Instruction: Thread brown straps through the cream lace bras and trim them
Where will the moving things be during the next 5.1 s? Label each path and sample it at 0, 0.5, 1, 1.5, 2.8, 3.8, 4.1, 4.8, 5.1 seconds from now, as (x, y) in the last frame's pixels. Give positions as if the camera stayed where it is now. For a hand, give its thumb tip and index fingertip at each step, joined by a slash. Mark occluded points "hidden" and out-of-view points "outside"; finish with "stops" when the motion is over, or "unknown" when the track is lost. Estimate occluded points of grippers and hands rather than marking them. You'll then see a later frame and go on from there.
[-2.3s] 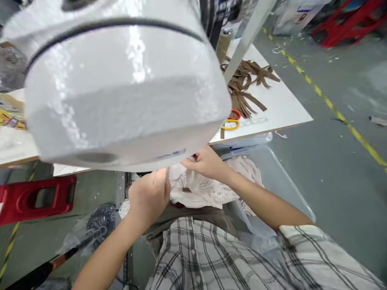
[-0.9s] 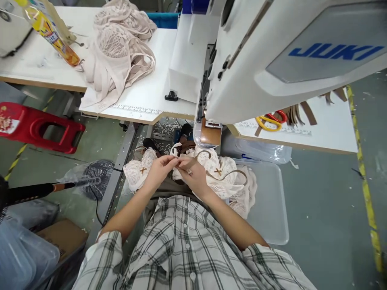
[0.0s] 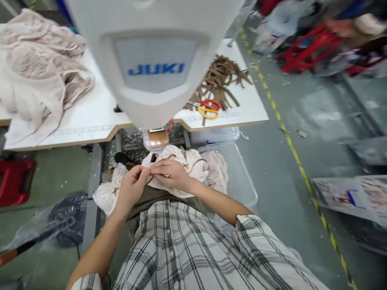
cream lace bra with brown straps: (178, 168) (179, 171) (173, 179) (169, 177) (174, 171) (173, 180) (179, 173) (177, 158) (176, 157)
red and yellow scissors: (207, 109) (207, 112) (209, 116) (187, 180) (168, 180) (203, 101) stops
left hand: (149, 168)/(148, 179) (150, 166)/(151, 175) (148, 168)/(150, 176) (148, 166)/(153, 171) (149, 165)/(151, 173) (136, 166)/(138, 170) (173, 175)/(166, 181) (158, 149)/(161, 141) (155, 145)/(156, 138)
right hand: (156, 174)/(151, 175) (206, 110)/(206, 96) (210, 116)/(215, 107) (190, 189)/(187, 176) (170, 184)/(168, 173) (183, 149)/(179, 147) (169, 186)/(161, 176) (167, 126)/(168, 127) (162, 120)/(163, 121)

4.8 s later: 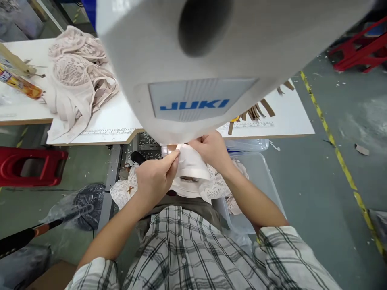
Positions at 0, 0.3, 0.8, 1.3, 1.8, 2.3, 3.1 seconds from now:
cream lace bra with brown straps: (193, 173) (193, 171) (194, 169) (198, 170) (196, 170) (191, 174) (187, 178)
left hand: (174, 161)/(177, 152) (171, 156)/(173, 148) (172, 156)/(173, 149) (172, 156)/(173, 147) (170, 154)/(172, 149) (166, 154)/(167, 150) (161, 156)/(165, 152)
right hand: (185, 138)/(186, 139) (180, 130)/(181, 131) (180, 129)/(183, 130) (182, 128)/(182, 129) (185, 130)/(182, 130) (184, 132)/(179, 132) (191, 140)/(190, 145)

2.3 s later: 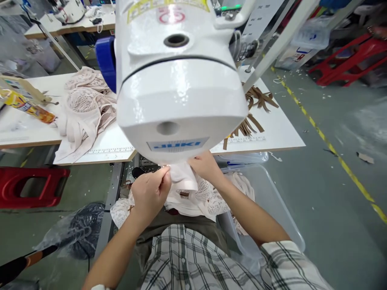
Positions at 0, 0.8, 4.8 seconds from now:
right hand: (182, 152)/(177, 151) (188, 159)/(188, 163) unknown

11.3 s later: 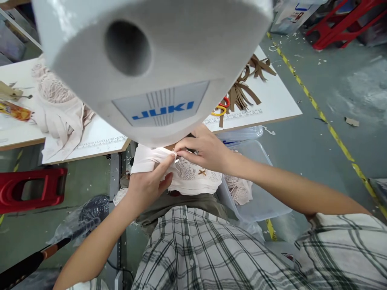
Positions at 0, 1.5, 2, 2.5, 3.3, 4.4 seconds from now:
cream lace bra with brown straps: (181, 172) (185, 168) (187, 168) (191, 166) (190, 170) (192, 177)
left hand: (168, 173)/(174, 155) (179, 171)/(167, 151) (177, 169)/(166, 151) (179, 168)/(167, 148) (178, 170)/(158, 145) (182, 184)/(184, 196)

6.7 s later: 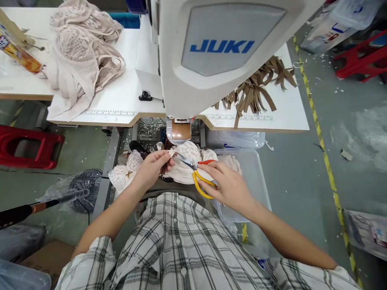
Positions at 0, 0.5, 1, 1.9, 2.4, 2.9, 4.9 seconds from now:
cream lace bra with brown straps: (187, 163) (186, 162) (184, 161) (190, 163) (191, 161) (182, 155) (184, 146)
red and yellow scissors: (201, 175) (205, 177) (190, 175) (242, 96) stops
left hand: (173, 154)/(173, 162) (171, 157)/(170, 165) (170, 156)/(170, 165) (172, 153)/(172, 163) (177, 165)/(177, 153) unknown
right hand: (201, 179)/(197, 166) (204, 182)/(198, 169) (190, 181)/(186, 166) (213, 131)/(215, 117) (202, 143)/(202, 148) (193, 139)/(192, 142) (197, 119)/(196, 115)

